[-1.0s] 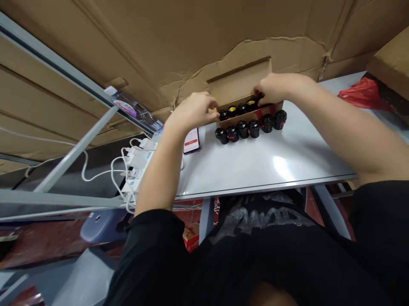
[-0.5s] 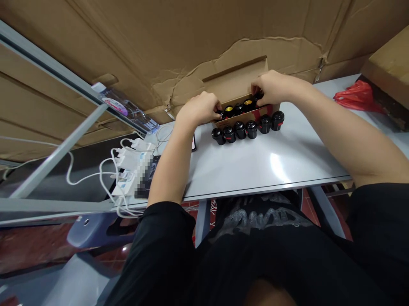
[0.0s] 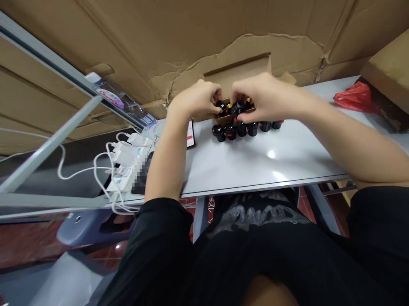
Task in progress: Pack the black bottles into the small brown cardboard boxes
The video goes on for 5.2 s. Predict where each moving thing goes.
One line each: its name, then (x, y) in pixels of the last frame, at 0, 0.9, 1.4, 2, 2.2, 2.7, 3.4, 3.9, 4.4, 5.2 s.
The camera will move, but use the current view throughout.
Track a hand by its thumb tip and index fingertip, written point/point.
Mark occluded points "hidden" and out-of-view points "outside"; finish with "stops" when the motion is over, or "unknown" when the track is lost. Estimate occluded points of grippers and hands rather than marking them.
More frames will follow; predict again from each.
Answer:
black bottle with red label: (221, 107) (219, 144) (221, 144) (224, 143) stops
black bottle with red label: (238, 110) (227, 141) stops
black bottle with red label: (249, 104) (249, 102) (250, 101) (250, 92) (229, 100) (230, 132) (244, 136) stops
black bottle with red label: (240, 106) (240, 106) (240, 106) (240, 106) (240, 106) (240, 106) (237, 105) (241, 98) (257, 118) (255, 134)
left hand: (216, 111)/(219, 107) (216, 146)/(215, 139) (241, 153)/(238, 120) (244, 145)/(240, 117) (238, 126)/(224, 98) (236, 133)/(238, 119) (242, 143)/(250, 133) (244, 140)/(245, 126) (223, 115)/(230, 113) (223, 114)/(231, 115)
right hand: (235, 120)/(229, 109) (243, 105)/(235, 104) (248, 105)/(245, 102) (247, 87)/(245, 82) (233, 93)/(235, 86) (237, 99)/(234, 95) (231, 111)/(239, 102) (234, 109)/(236, 96) (262, 122)/(259, 111) (243, 109)/(239, 105)

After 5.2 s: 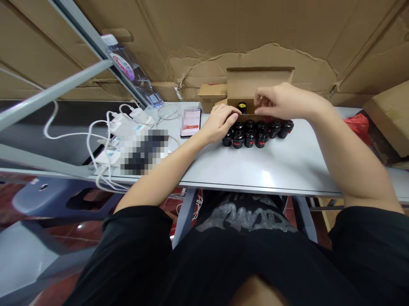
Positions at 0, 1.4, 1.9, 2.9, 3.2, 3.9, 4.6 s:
black bottle with red label: (242, 107) (295, 112) (288, 121) (281, 130) (279, 138) (274, 135) (274, 136)
left hand: (237, 112)/(241, 116) (227, 106)/(233, 111) (251, 134)/(247, 135) (241, 128)/(241, 128) (239, 126)/(238, 125) (246, 149)/(248, 120) (229, 117)/(235, 112)
right hand: (256, 113)/(252, 108) (291, 124)/(291, 104) (286, 129)/(280, 115) (276, 140)/(279, 124) (271, 144)/(275, 133) (268, 144)/(270, 124) (295, 113)/(289, 109)

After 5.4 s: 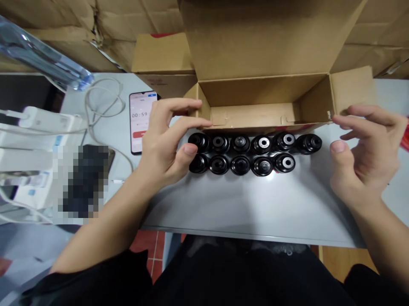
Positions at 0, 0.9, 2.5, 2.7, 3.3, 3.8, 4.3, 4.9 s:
black bottle with red label: (309, 144) (309, 144) (309, 144) (309, 144) (309, 144) (310, 144) (310, 149) (351, 144)
left hand: (190, 153)/(214, 127) (189, 158)/(211, 127) (153, 149)/(190, 131) (153, 147)/(186, 131) unknown
right hand: (320, 152)/(334, 112) (327, 153)/(326, 119) (333, 148)/(333, 118) (335, 156)/(346, 120) unknown

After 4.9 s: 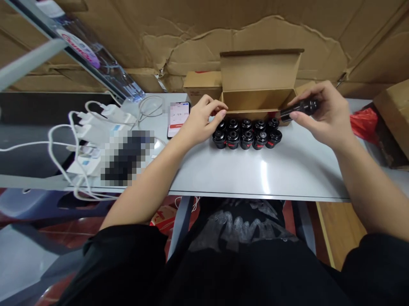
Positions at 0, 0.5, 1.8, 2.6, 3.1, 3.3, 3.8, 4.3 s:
black bottle with red label: (300, 109) (261, 88) (263, 86) (260, 91) (258, 88) (260, 87) (261, 91) (259, 91)
left hand: (225, 112)/(226, 112) (222, 109)/(226, 109) (223, 109)/(227, 109) (220, 104)/(227, 109) (219, 105)/(219, 112) (220, 106)/(218, 111) stops
right hand: (291, 115)/(294, 100) (247, 94)/(251, 87) (252, 89)/(260, 83) (247, 93)/(258, 84) (247, 94)/(257, 78) (246, 93)/(260, 79) (250, 100)/(260, 83) (247, 96)/(255, 83)

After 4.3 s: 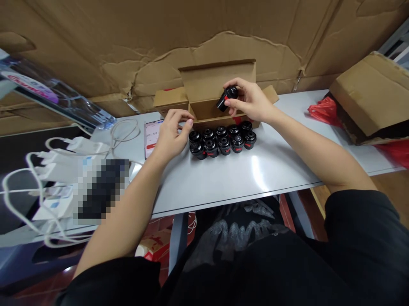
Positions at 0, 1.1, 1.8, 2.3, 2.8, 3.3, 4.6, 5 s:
black bottle with red label: (227, 99) (210, 102) (203, 109) (201, 106) hidden hidden (198, 116) (198, 116)
black bottle with red label: (195, 137) (195, 137) (195, 137) (195, 137) (194, 137) (194, 131) (167, 109) (148, 105)
left hand: (191, 121)/(192, 121) (190, 122)/(194, 121) (193, 118)/(194, 118) (195, 119)/(195, 121) (182, 111)/(184, 116) (180, 106)/(185, 117) (158, 109)/(172, 85) (151, 102)/(148, 80)
right hand: (215, 105)/(222, 92) (203, 116)/(203, 99) (198, 117)/(192, 112) (205, 113)/(194, 106) (202, 132)/(192, 134) (197, 133)/(192, 129) (245, 111)/(247, 104) (249, 108)/(246, 107)

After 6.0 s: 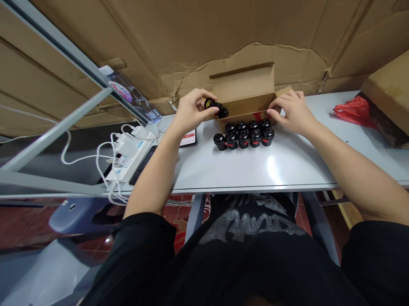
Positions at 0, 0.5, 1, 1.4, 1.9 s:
black bottle with red label: (213, 106) (220, 112) (219, 113) hidden hidden
left hand: (218, 108)/(215, 100) (225, 117)/(226, 113) (225, 116)/(227, 114) (225, 115)/(221, 119) (225, 112)/(222, 119)

